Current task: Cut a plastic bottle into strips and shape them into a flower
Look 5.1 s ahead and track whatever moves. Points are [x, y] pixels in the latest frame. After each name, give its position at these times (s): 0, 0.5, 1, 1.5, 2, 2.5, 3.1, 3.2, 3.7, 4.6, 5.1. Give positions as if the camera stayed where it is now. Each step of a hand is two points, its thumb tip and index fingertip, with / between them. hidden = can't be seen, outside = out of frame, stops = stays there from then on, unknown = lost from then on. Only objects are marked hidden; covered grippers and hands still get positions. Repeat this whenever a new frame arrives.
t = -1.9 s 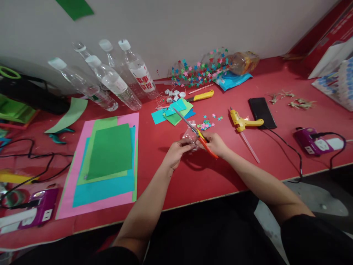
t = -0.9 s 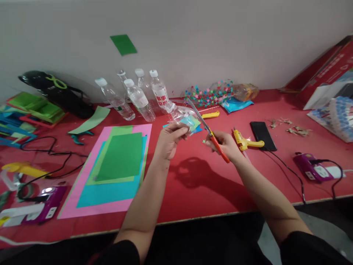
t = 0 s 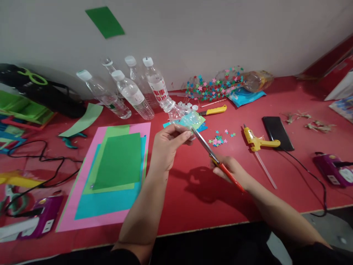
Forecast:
clear plastic bottle top: [183, 117] [183, 117] [187, 121] [190, 125] [191, 124] [193, 126] [198, 130] [198, 130] [198, 129] [184, 120] [184, 120]
left hand: [191, 132]/[188, 132] [191, 132]/[189, 132] [195, 136]/[192, 137] [199, 139]/[197, 140] [200, 141]/[198, 142] [201, 142]/[199, 143] [205, 146]/[204, 147] [205, 146]/[204, 147] [206, 147]/[204, 147] [191, 132]/[186, 131] [193, 132]/[189, 131]
right hand: [210, 171]/[217, 171] [210, 168]/[219, 170] [209, 167]/[219, 170] [209, 166]/[219, 170] [209, 165]/[219, 170] [209, 164]/[221, 169] [210, 164]/[221, 170] [209, 164]/[220, 170] stops

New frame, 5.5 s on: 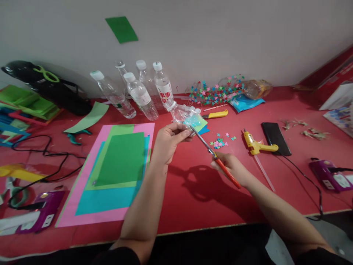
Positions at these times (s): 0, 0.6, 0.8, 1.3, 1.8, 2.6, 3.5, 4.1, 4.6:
clear plastic bottle top: [185, 117] [170, 114] [173, 115] [175, 116] [179, 118] [184, 122] [186, 119] [170, 108] [172, 108]
orange-handled scissors: [213, 155] [204, 150] [205, 149] [207, 149] [207, 149] [209, 148] [209, 146] [209, 147] [208, 149]
left hand: [192, 130]/[188, 130] [176, 131]/[172, 130] [181, 132]/[178, 130] [179, 128]/[182, 131] [183, 129]/[186, 133] [192, 136]/[195, 139] [192, 136]/[191, 136] [176, 123]/[172, 121] [176, 125]/[173, 123]
right hand: [208, 164]/[219, 167] [196, 159]/[208, 162] [198, 158]/[212, 161] [201, 159]/[212, 162] [200, 158]/[212, 162] [202, 157]/[212, 162] [201, 154]/[216, 158] [203, 158]/[213, 161] [202, 159]/[212, 163]

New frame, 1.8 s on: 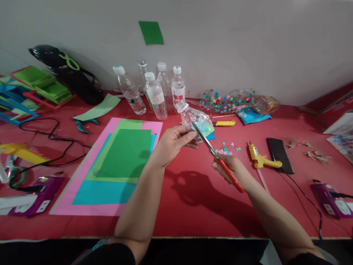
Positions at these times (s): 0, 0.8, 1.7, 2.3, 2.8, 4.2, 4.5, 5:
clear plastic bottle top: [195, 122] [199, 127] [201, 125] [189, 112] [191, 112] [196, 119] stops
left hand: [198, 134]/[199, 137] [205, 141]/[208, 144] [206, 141]/[204, 141] [192, 127]/[187, 124] [193, 128]/[189, 126] [197, 134]/[195, 135] [198, 136]/[197, 137] [196, 132]/[197, 140]

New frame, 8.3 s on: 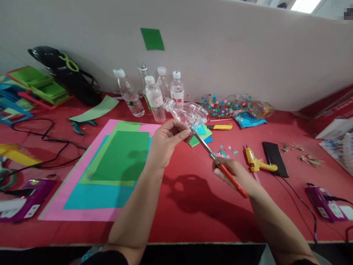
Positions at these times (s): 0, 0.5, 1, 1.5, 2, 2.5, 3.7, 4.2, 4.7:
clear plastic bottle top: [187, 115] [188, 116] [192, 123] [192, 123] [194, 125] [198, 127] [199, 128] [199, 127] [187, 114]
left hand: [191, 131]/[186, 129] [191, 132]/[186, 131] [195, 139]/[191, 138] [192, 132]/[192, 139] [196, 137]/[197, 143] [197, 142]/[198, 147] [200, 144]/[200, 151] [205, 147]/[203, 149] [191, 132]/[184, 130]

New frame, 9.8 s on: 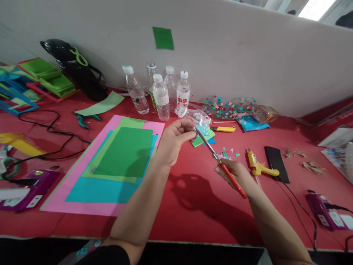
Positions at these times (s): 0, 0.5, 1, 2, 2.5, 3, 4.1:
clear plastic bottle top: [194, 119] [194, 114] [197, 117] [183, 127] [181, 129] [184, 131] [187, 133]
orange-handled scissors: [220, 162] [219, 162] [219, 161] [221, 167] [219, 169] [219, 170] [221, 172]
left hand: [197, 133]/[193, 127] [198, 133]/[192, 127] [198, 133]/[193, 129] [190, 137]/[187, 120] [189, 137]/[186, 114] [193, 141]/[190, 125] [194, 144]/[194, 127]
right hand: [211, 169]/[223, 174] [211, 170]/[221, 175] [211, 169]/[222, 174] [217, 180]/[225, 181] [213, 179]/[223, 182] [215, 181]/[224, 184] [216, 181]/[225, 185]

